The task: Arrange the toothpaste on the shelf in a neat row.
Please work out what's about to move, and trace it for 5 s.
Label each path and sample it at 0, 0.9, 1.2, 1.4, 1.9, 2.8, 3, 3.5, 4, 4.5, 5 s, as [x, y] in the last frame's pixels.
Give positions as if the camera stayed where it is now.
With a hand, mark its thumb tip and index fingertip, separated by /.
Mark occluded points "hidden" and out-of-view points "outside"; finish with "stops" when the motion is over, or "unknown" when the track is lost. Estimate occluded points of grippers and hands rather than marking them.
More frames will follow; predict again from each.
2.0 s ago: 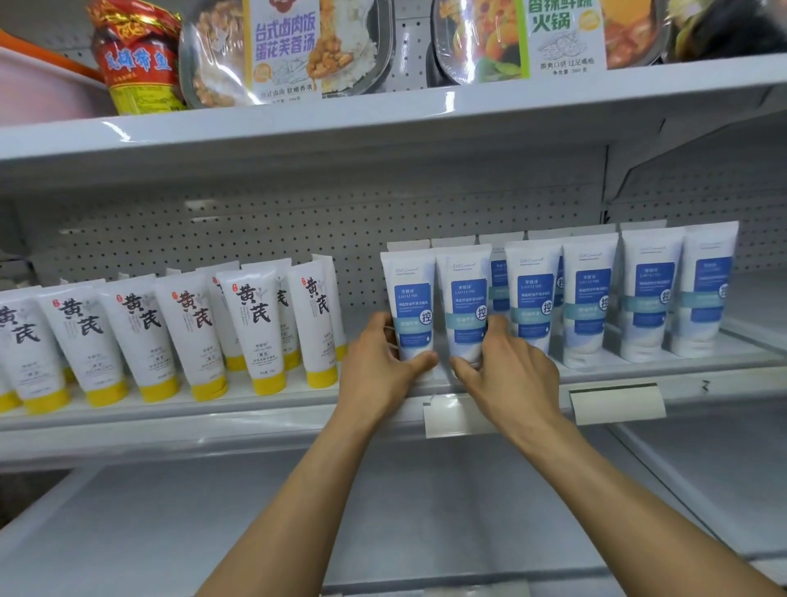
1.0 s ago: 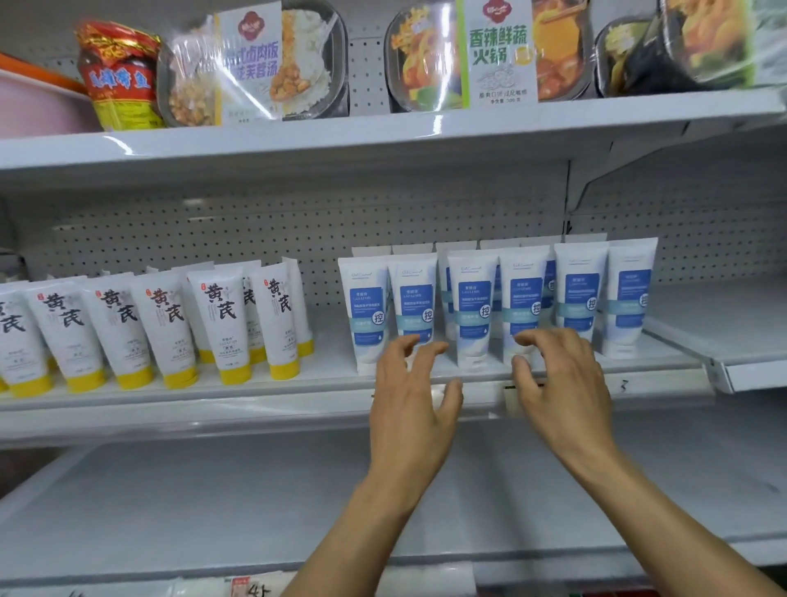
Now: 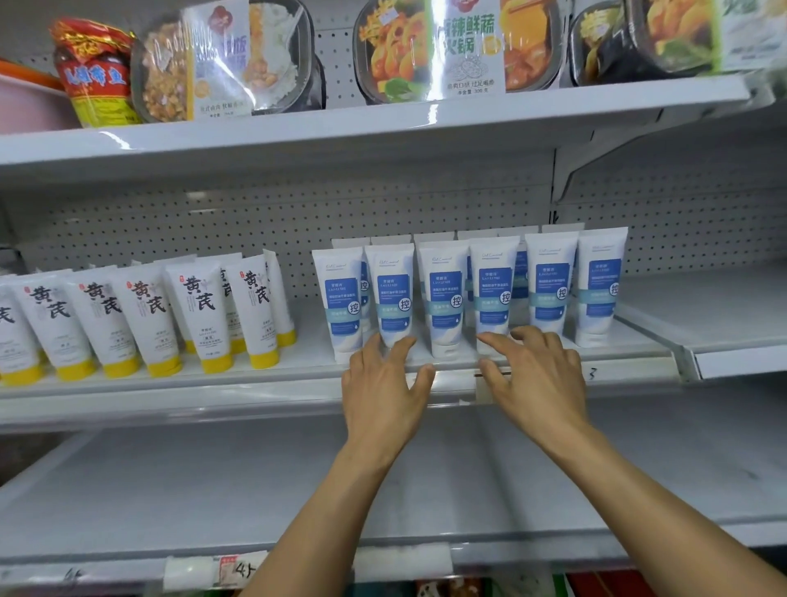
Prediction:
white tube with yellow cap: [278, 295] [278, 295] [278, 295] [275, 285] [286, 287] [295, 287] [292, 287] [286, 286] [279, 285] [271, 275] [271, 275]
white tube with yellow cap: [230, 293] [230, 293] [230, 293] [209, 259] [240, 262] [245, 270] [244, 269] [244, 268] [245, 267] [242, 267] [235, 268]
left hand: [427, 363]/[408, 330] [184, 236]/[197, 232] [198, 239]/[211, 237] [220, 263]/[223, 263] [248, 261]/[252, 255] [251, 266]/[257, 261] [250, 266]/[255, 262] [251, 265]/[255, 262] [249, 265]/[255, 263] [226, 234]/[231, 234] [199, 276]/[201, 267]
right hand: [485, 358]/[484, 331] [274, 225]/[271, 220] [237, 228]/[249, 238] [244, 255]/[267, 255] [271, 264]/[279, 262] [280, 267]/[284, 263] [279, 265]/[282, 263] [277, 266]/[278, 264] [274, 267]/[274, 264] [255, 253]/[264, 246] [230, 272]/[243, 268]

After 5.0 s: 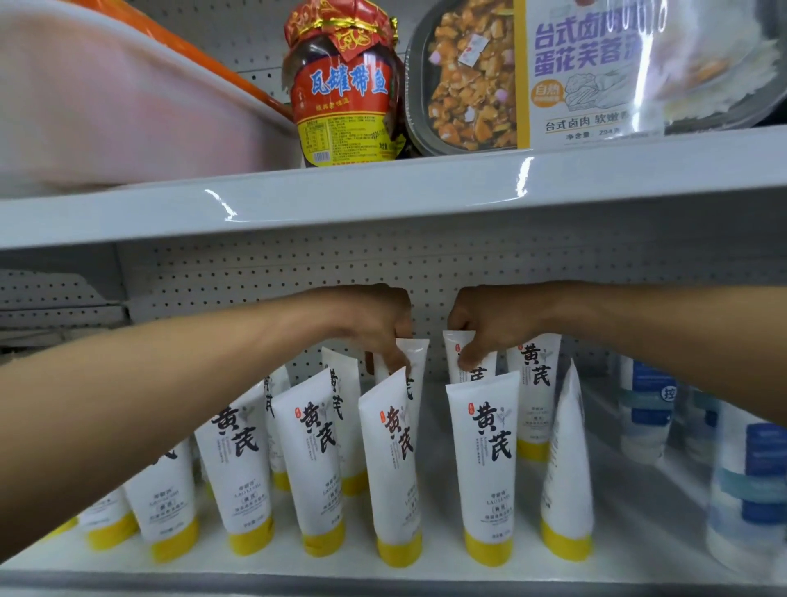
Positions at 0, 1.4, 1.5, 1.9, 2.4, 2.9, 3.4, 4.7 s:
white tube with yellow cap: [568, 462] [568, 462] [568, 462] [568, 462] [568, 462] [568, 462] [568, 462] [578, 442]
white tube with yellow cap: [486, 466] [486, 466] [486, 466] [486, 466] [486, 466] [486, 466] [486, 466] [491, 447]
white tube with yellow cap: [346, 412] [346, 412] [345, 411] [345, 391] stops
right hand: [455, 365]/[466, 357] [412, 350]/[411, 337] [400, 355]/[401, 341] [397, 364]/[408, 355] [393, 363]/[402, 358] [387, 337]/[383, 323] [454, 298]/[447, 277] [555, 524]/[598, 482]

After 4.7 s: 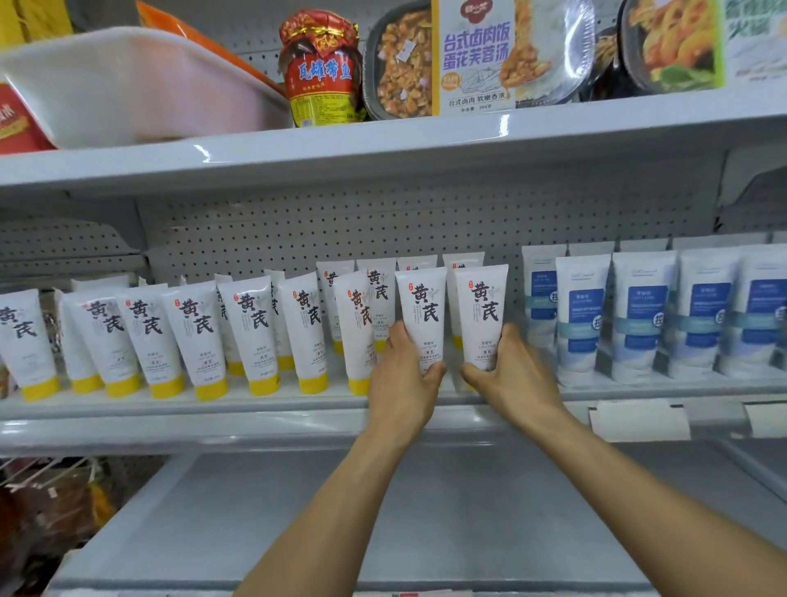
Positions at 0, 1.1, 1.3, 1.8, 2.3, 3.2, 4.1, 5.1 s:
white tube with yellow cap: [305, 330] [305, 330] [305, 330] [308, 324] [316, 322] [323, 326] [331, 343] [331, 343]
white tube with yellow cap: [279, 314] [279, 314] [279, 314] [279, 314] [279, 314] [279, 314] [279, 314] [273, 280]
white tube with yellow cap: [226, 314] [226, 314] [226, 314] [226, 314] [226, 314] [226, 314] [226, 314] [238, 284]
left hand: [443, 360]/[410, 329] [383, 382]/[370, 354] [319, 372]/[293, 341] [319, 367]/[293, 323] [332, 361]/[297, 319] [336, 371]/[306, 319] [176, 254]/[197, 245] [239, 289]/[249, 285]
right hand: [462, 365]/[493, 343] [458, 385]/[462, 344] [405, 375]/[405, 348] [350, 364]/[380, 323] [340, 362]/[381, 337] [354, 368]/[390, 342] [271, 237]/[267, 239] [268, 285]/[273, 277]

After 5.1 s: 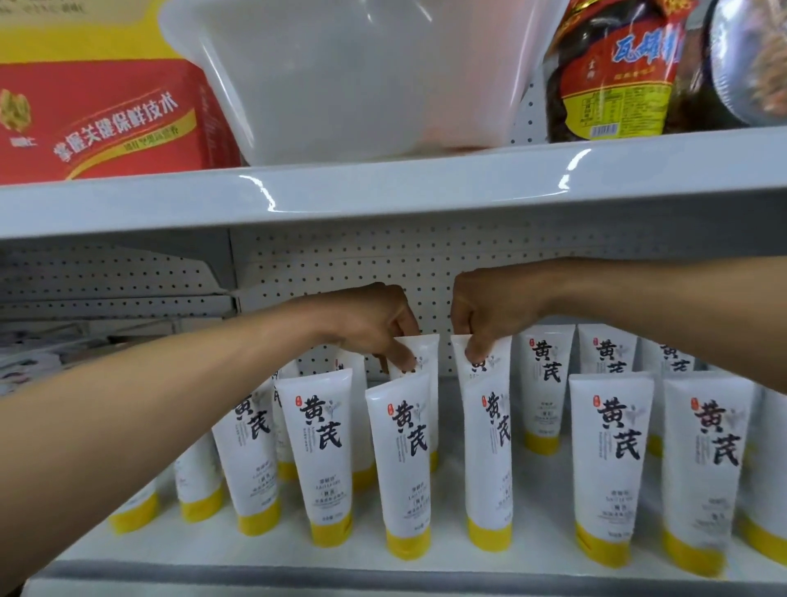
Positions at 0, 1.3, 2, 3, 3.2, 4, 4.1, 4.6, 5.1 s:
white tube with yellow cap: [421, 359] [421, 360] [408, 385] stops
white tube with yellow cap: [357, 412] [357, 412] [357, 412] [355, 357] stops
white tube with yellow cap: hidden hidden [284, 398] [292, 378] [296, 374] stops
left hand: [418, 365]/[421, 357] [421, 364]/[420, 353] [331, 322]/[349, 318] [295, 367]/[304, 357] [297, 367]/[304, 352] [302, 363]/[308, 351] [302, 363]/[308, 351] [301, 360]/[312, 347] [295, 349]/[307, 338]
right hand: [466, 362]/[481, 353] [462, 357]/[465, 351] [416, 312]/[409, 311] [329, 364]/[343, 354] [332, 361]/[330, 350] [335, 356]/[334, 347] [334, 358]/[337, 350] [340, 355]/[336, 344] [321, 356]/[328, 345]

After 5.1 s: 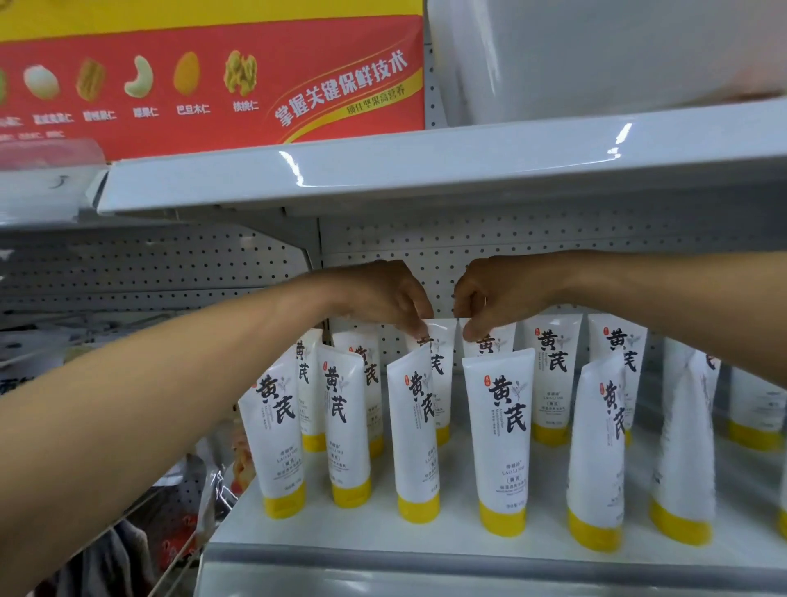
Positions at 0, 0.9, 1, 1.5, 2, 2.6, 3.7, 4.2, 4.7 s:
white tube with yellow cap: [686, 449] [686, 449] [686, 449] [686, 449] [686, 449] [686, 449] [686, 449] [686, 449] [651, 416]
white tube with yellow cap: [598, 450] [598, 450] [598, 450] [598, 450] [598, 450] [598, 450] [598, 450] [598, 450] [594, 433]
white tube with yellow cap: [489, 340] [478, 372] [478, 372] [478, 372] [478, 372] [478, 372] hidden hidden hidden
white tube with yellow cap: [438, 359] [428, 341] [428, 341] [428, 341] [428, 341] [428, 341] hidden hidden hidden
white tube with yellow cap: [366, 372] [342, 338] [347, 337] [356, 336] [355, 337] [355, 336] hidden [364, 344] [364, 344]
white tube with yellow cap: [310, 389] [310, 378] [312, 377] [313, 375] [311, 374] [310, 376] hidden [308, 369] [308, 369]
left hand: [428, 333]/[432, 323] [319, 366]/[324, 351] [320, 364]/[326, 347] [321, 358]/[328, 343] [319, 360]/[326, 345] [314, 358]/[325, 347] [415, 415]/[420, 373] [596, 538]/[565, 487] [636, 513]/[552, 439]
right hand: [459, 339]/[461, 329] [348, 353]/[353, 348] [352, 351]/[360, 348] [357, 346]/[372, 333] [356, 347]/[365, 340] [349, 344]/[358, 335] [587, 302]/[568, 273] [766, 521]/[786, 471] [701, 511]/[734, 472]

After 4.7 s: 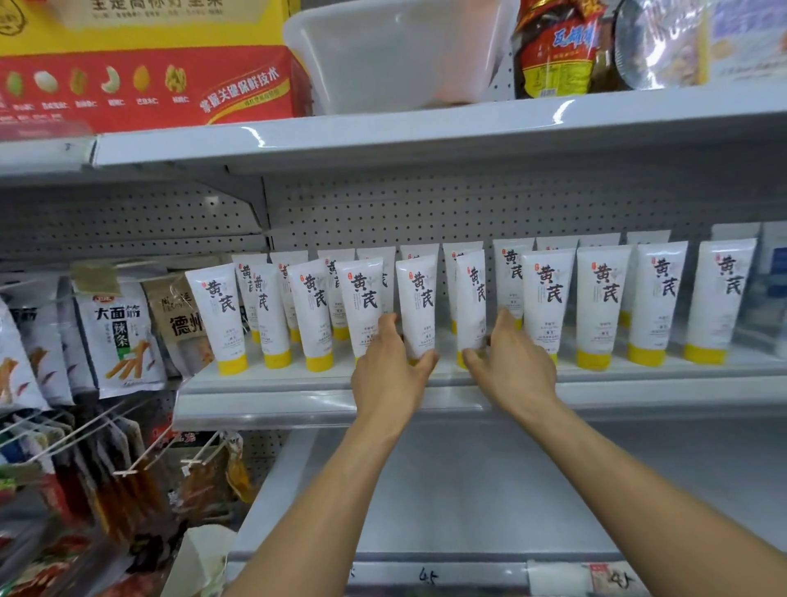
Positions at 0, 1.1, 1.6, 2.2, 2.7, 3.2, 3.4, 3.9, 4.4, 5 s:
white tube with yellow cap: [271, 314] [271, 314] [271, 314] [271, 314] [271, 314] [271, 314] [271, 314] [268, 306] [284, 303] [277, 310]
left hand: [435, 348]/[396, 314] [443, 350]/[420, 324] [350, 356]/[331, 334] [337, 342]/[301, 319] [336, 350]/[324, 325] [334, 353]/[325, 325] [317, 343]/[303, 321] [231, 341]/[202, 319] [238, 343]/[224, 321] [230, 357]/[221, 326]
right hand: [472, 346]/[496, 326] [463, 349]/[495, 335] [447, 362]/[462, 330] [343, 337]/[384, 318] [357, 342]/[397, 320] [357, 346]/[397, 325] [357, 341]/[394, 323] [242, 355]/[264, 315] [260, 342]/[289, 316] [250, 353]/[279, 332]

